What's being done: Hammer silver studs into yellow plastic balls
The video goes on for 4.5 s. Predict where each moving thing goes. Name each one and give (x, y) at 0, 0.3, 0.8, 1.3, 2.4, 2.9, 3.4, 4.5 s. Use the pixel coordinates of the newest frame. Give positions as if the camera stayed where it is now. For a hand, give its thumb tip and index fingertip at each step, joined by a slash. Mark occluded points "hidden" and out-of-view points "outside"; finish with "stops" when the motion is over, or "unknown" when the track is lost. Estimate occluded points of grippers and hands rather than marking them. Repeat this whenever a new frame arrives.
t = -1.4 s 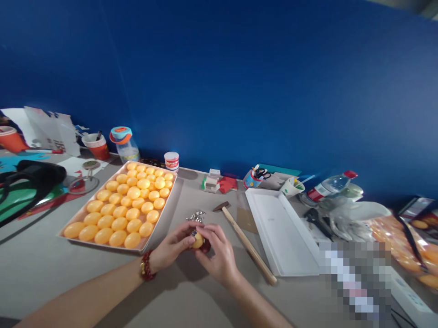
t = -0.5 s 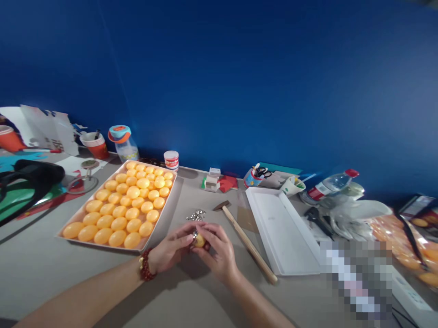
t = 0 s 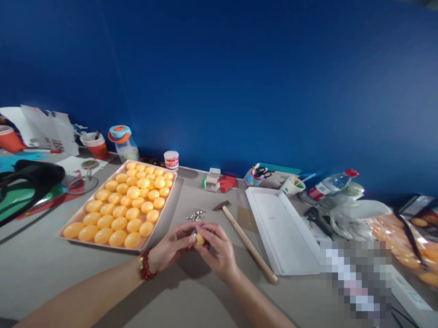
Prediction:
yellow plastic ball with silver studs: (198, 239) (198, 239) (195, 238) (197, 236) (178, 238) (193, 232) (193, 227) (198, 230)
small silver stud: hidden hidden hidden hidden hidden hidden (208, 227) (203, 235)
left hand: (196, 238)/(203, 224) (196, 235)/(204, 224) (197, 250)/(201, 223) (198, 241)/(203, 225) (184, 217)/(183, 239) (190, 227)/(200, 215) (190, 225)/(199, 217) (199, 235)/(203, 221)
right hand: (200, 246)/(197, 228) (201, 244)/(196, 229) (197, 246)/(197, 230) (203, 244)/(200, 230) (214, 225)/(209, 224) (207, 229)/(201, 229) (210, 227)/(209, 229) (207, 235)/(206, 235)

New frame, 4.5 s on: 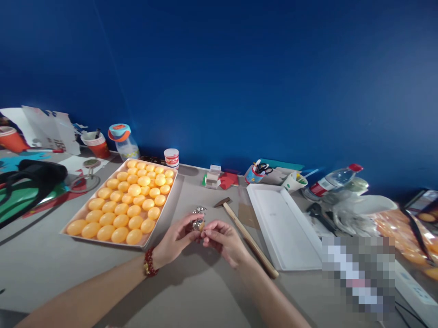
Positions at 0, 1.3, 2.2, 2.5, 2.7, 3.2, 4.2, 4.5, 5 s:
yellow plastic ball with silver studs: (198, 227) (198, 227) (198, 228) (199, 229) (198, 229) (199, 231) (192, 219) (189, 216) (188, 218)
hammer with wooden handle: (246, 235) (246, 235) (246, 235) (246, 235) (246, 235) (246, 235) (250, 221) (230, 230) (227, 233)
left hand: (200, 231)/(204, 218) (198, 233)/(205, 219) (196, 234)/(205, 220) (197, 234)/(205, 220) (197, 235)/(205, 221) (200, 236)/(204, 220) (195, 223)/(196, 208) stops
right hand: (208, 231)/(207, 231) (205, 230)/(206, 232) (204, 232)/(206, 233) (204, 231)/(207, 233) (203, 232)/(207, 234) (207, 232)/(210, 229) (245, 213)/(241, 216) (224, 231)/(221, 230) (221, 231)/(219, 229)

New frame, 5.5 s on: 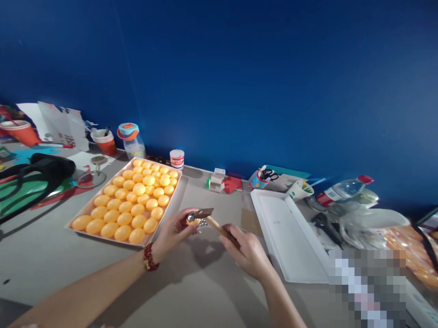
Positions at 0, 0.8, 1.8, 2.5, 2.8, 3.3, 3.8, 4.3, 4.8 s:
yellow plastic ball with silver studs: (192, 220) (200, 239) (201, 238) (201, 236) (201, 238) (202, 237) (203, 237) (198, 227) (188, 230)
hammer with wooden handle: (230, 238) (220, 242) (220, 243) (220, 243) (220, 242) (220, 243) (223, 241) stops
left hand: (198, 223)/(200, 209) (203, 245)/(209, 227) (200, 242)/(208, 226) (201, 244)/(207, 222) (200, 245)/(207, 226) (198, 243)/(207, 226) (201, 244)/(207, 225) (194, 220)/(205, 221) (200, 229)/(197, 226)
right hand: (223, 237)/(222, 235) (208, 243)/(209, 232) (208, 242)/(209, 232) (208, 241)/(209, 231) (206, 242)/(210, 233) (207, 243)/(210, 234) (209, 240)/(213, 231) (215, 233)/(215, 228) (213, 233)/(213, 227)

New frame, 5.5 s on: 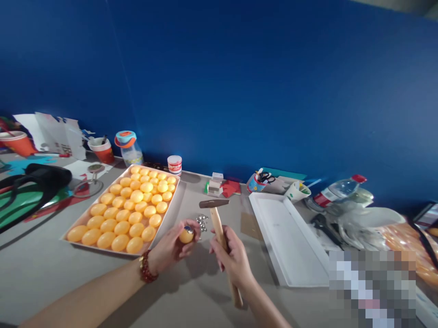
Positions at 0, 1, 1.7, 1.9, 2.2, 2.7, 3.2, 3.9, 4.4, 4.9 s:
yellow plastic ball with silver studs: (187, 234) (181, 241) (190, 231) (186, 233) (189, 228) (199, 235) stops
hammer with wooden handle: (224, 245) (226, 246) (239, 237) (239, 239) (239, 238) (239, 242) stops
small silver stud: hidden hidden hidden hidden hidden hidden (215, 229) (211, 238) (208, 239) (206, 239)
left hand: (186, 221)/(197, 229) (189, 227)/(184, 244) (194, 230)/(198, 223) (186, 222)/(192, 227) (189, 223)/(194, 221) (199, 239)/(201, 227) (195, 237)/(203, 224) (198, 241)/(204, 227) (200, 246)/(204, 231) (201, 243)/(204, 228)
right hand: (213, 238)/(212, 234) (214, 241)/(212, 232) (232, 230)/(228, 220) (233, 230)/(228, 220) (232, 229)/(229, 224) (209, 232)/(204, 229) (216, 228)/(216, 231) (213, 239)/(213, 239) (211, 241)/(211, 240) (209, 241)/(209, 241)

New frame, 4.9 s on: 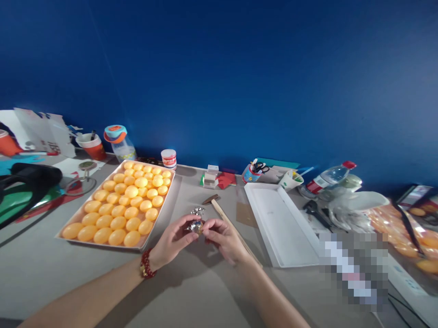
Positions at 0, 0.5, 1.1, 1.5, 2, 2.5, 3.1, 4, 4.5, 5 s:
right hand: (205, 231)/(205, 231) (205, 230)/(206, 232) (205, 230)/(205, 233) (204, 230)/(204, 232) (203, 230)/(204, 233) (202, 230)/(204, 233) (201, 230)/(203, 233) (201, 230)/(203, 233) (206, 228)/(208, 227) (230, 224)/(227, 218)

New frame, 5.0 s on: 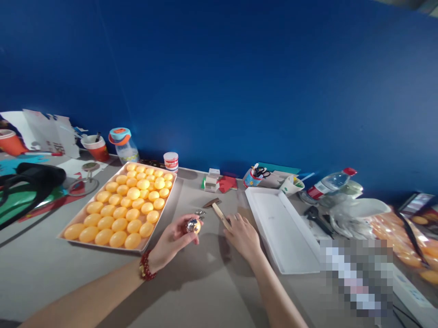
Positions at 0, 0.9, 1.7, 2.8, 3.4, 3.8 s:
yellow plastic ball with silver studs: (194, 226) (186, 217) (186, 217) (199, 235) stops
hammer with wooden handle: (235, 235) (227, 231) (226, 233) (218, 237) stops
left hand: (196, 232)/(199, 219) (185, 219)/(189, 210) (185, 218)/(190, 210) (198, 241)/(201, 227) (198, 237)/(202, 225) (198, 237)/(202, 226)
right hand: (230, 229)/(227, 223) (218, 230)/(215, 229) (216, 232)/(215, 232) (202, 240)/(204, 226) (202, 240)/(203, 229) (202, 239)/(203, 229)

